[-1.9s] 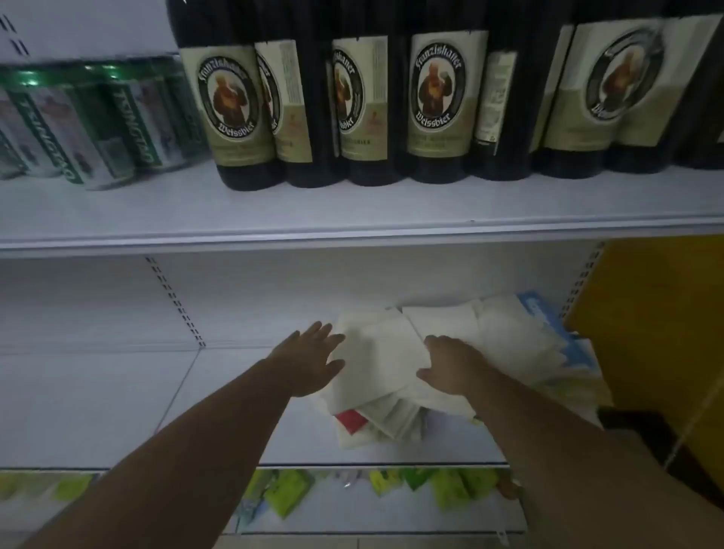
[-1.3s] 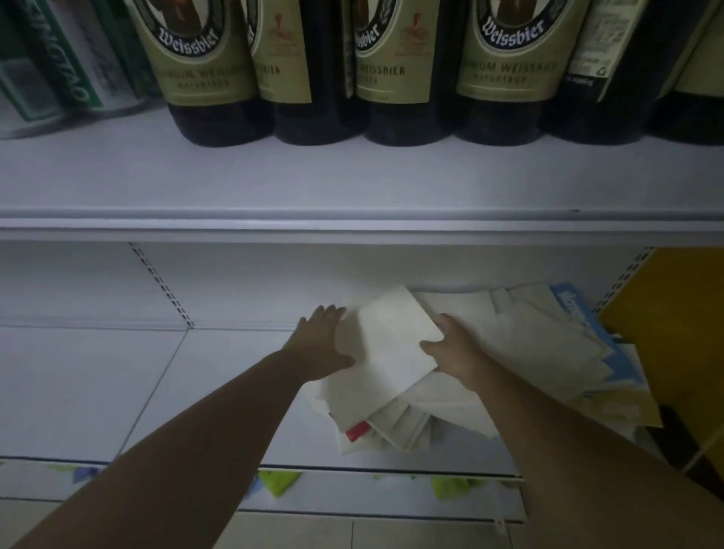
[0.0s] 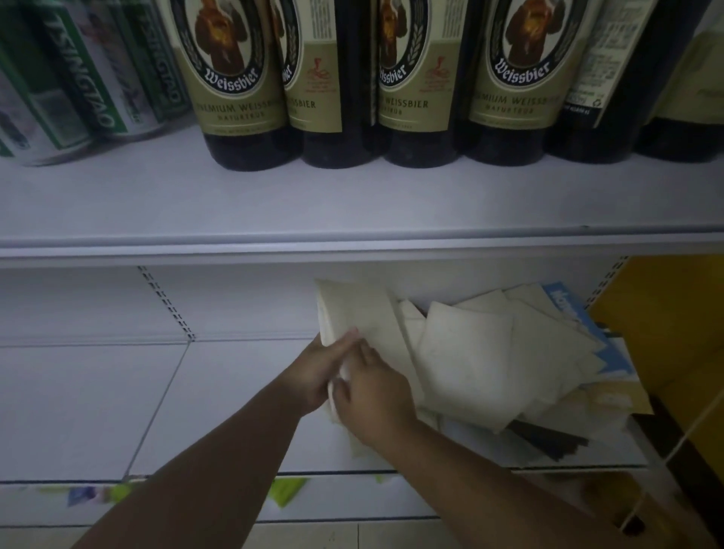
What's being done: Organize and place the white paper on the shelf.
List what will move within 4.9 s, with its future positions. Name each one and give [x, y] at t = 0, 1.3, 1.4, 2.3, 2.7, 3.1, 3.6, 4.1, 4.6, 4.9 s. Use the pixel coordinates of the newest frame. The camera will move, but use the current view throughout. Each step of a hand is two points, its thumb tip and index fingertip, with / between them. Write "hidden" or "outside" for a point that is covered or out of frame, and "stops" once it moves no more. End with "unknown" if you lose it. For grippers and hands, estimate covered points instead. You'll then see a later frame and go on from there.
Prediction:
stack of white paper: [368, 345] [294, 379] [254, 398] outside [45, 451] [80, 404] [118, 382] stops
left hand: [355, 331]/[364, 330] [279, 382]/[285, 365] [234, 405]/[240, 382] outside outside [11, 439]/[37, 416] [67, 402]/[81, 404] [20, 355]/[48, 321] outside/[57, 351] [89, 545]/[150, 440]
right hand: [335, 374]/[349, 335] [288, 443]/[285, 420] [285, 399]/[283, 385] outside [69, 449]/[84, 441] [98, 414]/[100, 413] [135, 400]/[131, 400] [73, 385]/[108, 343] [43, 499]/[92, 413] outside/[208, 513]

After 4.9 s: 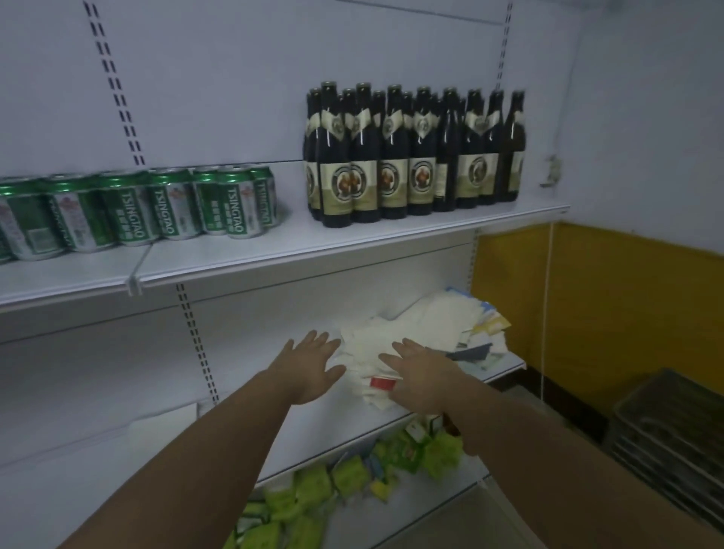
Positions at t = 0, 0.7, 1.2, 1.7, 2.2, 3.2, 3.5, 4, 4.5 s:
stack of white paper: hidden hidden [393, 340] [387, 341] [380, 348] [332, 354] [338, 348] [332, 348] [339, 352]
left hand: [343, 363]/[339, 334] [368, 342]/[364, 324] [372, 331]/[364, 317] [367, 338]/[355, 326] [369, 344]/[358, 346] [337, 362]/[315, 355] [340, 348]/[321, 346] [331, 356]/[316, 348] [336, 349]/[322, 351]
right hand: [386, 385]/[378, 346] [449, 343]/[435, 319] [408, 343]/[395, 325] [399, 341]/[394, 317] [379, 319]/[375, 319] [395, 338]/[375, 330] [393, 324]/[370, 318] [389, 370]/[379, 341] [399, 335]/[385, 330]

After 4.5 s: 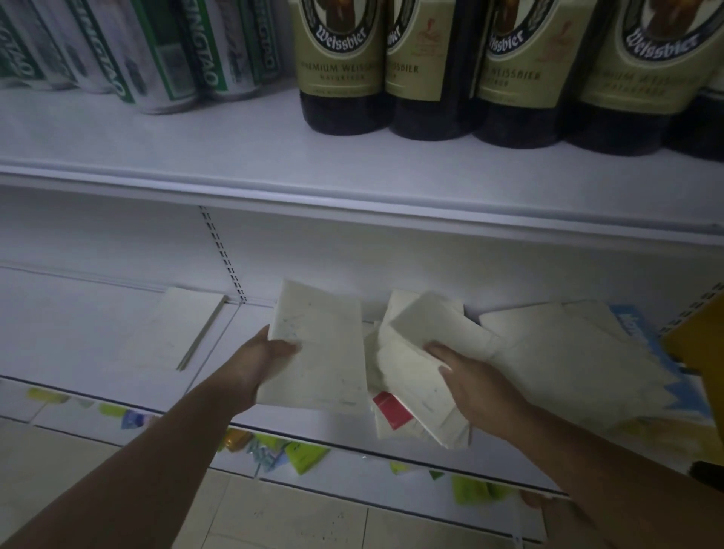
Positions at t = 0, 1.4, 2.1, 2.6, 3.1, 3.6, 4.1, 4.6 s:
stack of white paper: [316, 348] outside [24, 322] [61, 326] [108, 317] stops
left hand: [301, 348]/[304, 329] outside outside [30, 322]/[39, 327] [84, 317]/[96, 323] [69, 287]/[84, 279] [95, 284]/[145, 252] [226, 409]/[293, 357]
right hand: [437, 365]/[422, 341] [36, 375]/[25, 389] [48, 321]/[34, 324] [71, 337]/[68, 337] [107, 324]/[113, 325] [108, 322]/[137, 297] [110, 354]/[159, 313] [227, 515]/[298, 445]

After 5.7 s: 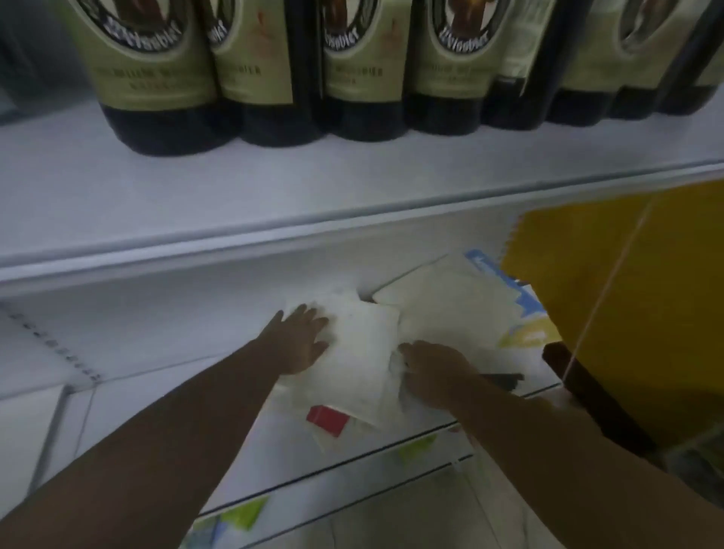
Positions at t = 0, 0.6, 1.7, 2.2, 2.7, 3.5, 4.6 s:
stack of speckled white paper: [356, 357] [339, 355] [221, 389] [263, 360] [211, 400] [209, 383] outside
left hand: [329, 339]/[329, 311] [296, 385]/[281, 366] [210, 415]/[198, 386] [239, 355]/[249, 365] [200, 409]/[184, 392] [137, 404]/[195, 391] unknown
right hand: [402, 368]/[403, 348] [364, 364]/[377, 331] [316, 381]/[331, 364] [250, 419]/[251, 368] [293, 395]/[308, 348] [184, 497]/[164, 419] outside

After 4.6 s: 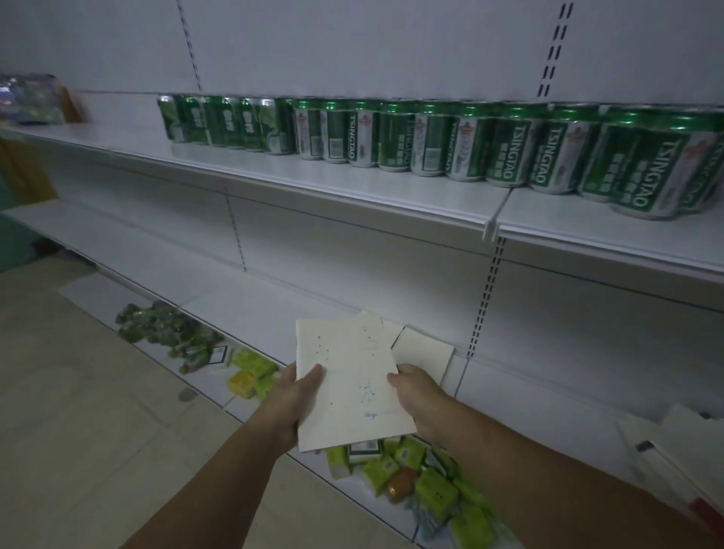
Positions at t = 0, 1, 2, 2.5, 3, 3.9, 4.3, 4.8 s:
stack of speckled white paper: [351, 380] [308, 333] [321, 330] hidden hidden hidden [315, 321] [315, 321]
stack of white paper: hidden hidden hidden outside outside outside [705, 467] [666, 414]
left hand: [322, 365]/[320, 359] [275, 310]/[277, 314] [303, 307]/[298, 308] [378, 285]/[395, 274] [554, 397]/[582, 375] outside [683, 449]/[685, 456] [698, 423]/[698, 421]
right hand: [389, 376]/[380, 376] [316, 325]/[317, 330] [315, 323]/[328, 317] [391, 331]/[418, 312] [639, 528]/[695, 492] outside [722, 511]/[718, 480] [679, 459]/[661, 434]

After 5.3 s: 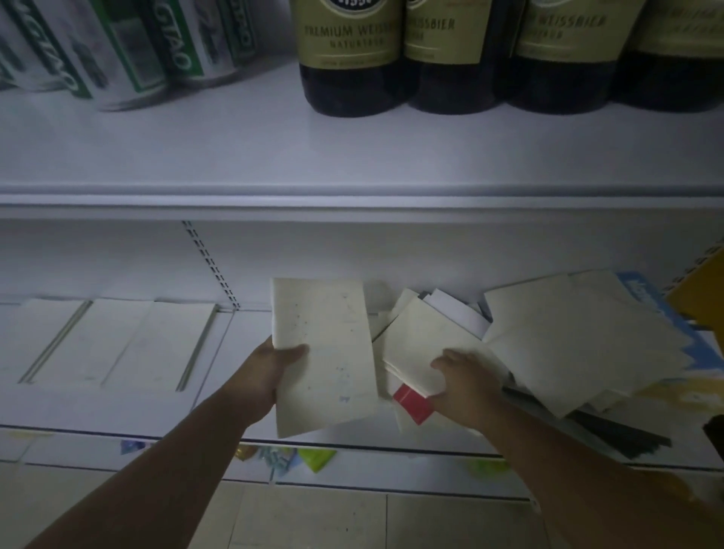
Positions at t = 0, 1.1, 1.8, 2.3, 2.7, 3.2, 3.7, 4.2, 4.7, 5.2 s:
stack of white paper: [325, 354] [326, 345] [310, 340] [147, 424] [54, 446] [132, 385] [109, 393] [114, 384] [147, 344] [100, 351]
left hand: [312, 348]/[317, 335] [315, 325]/[313, 323] [306, 329]/[311, 333] [90, 418]/[98, 400] outside/[19, 427] [87, 392]/[103, 387] [87, 392]/[98, 393] [101, 382]/[105, 383] [126, 344]/[130, 354] [90, 323]/[108, 295]
right hand: [427, 389]/[431, 358] [427, 395]/[432, 360] [302, 362]/[309, 346] [174, 406]/[185, 415] [97, 439]/[101, 430] [158, 386]/[162, 379] [129, 402]/[128, 406] [150, 393]/[142, 384] [184, 355]/[189, 344] [161, 350]/[185, 316]

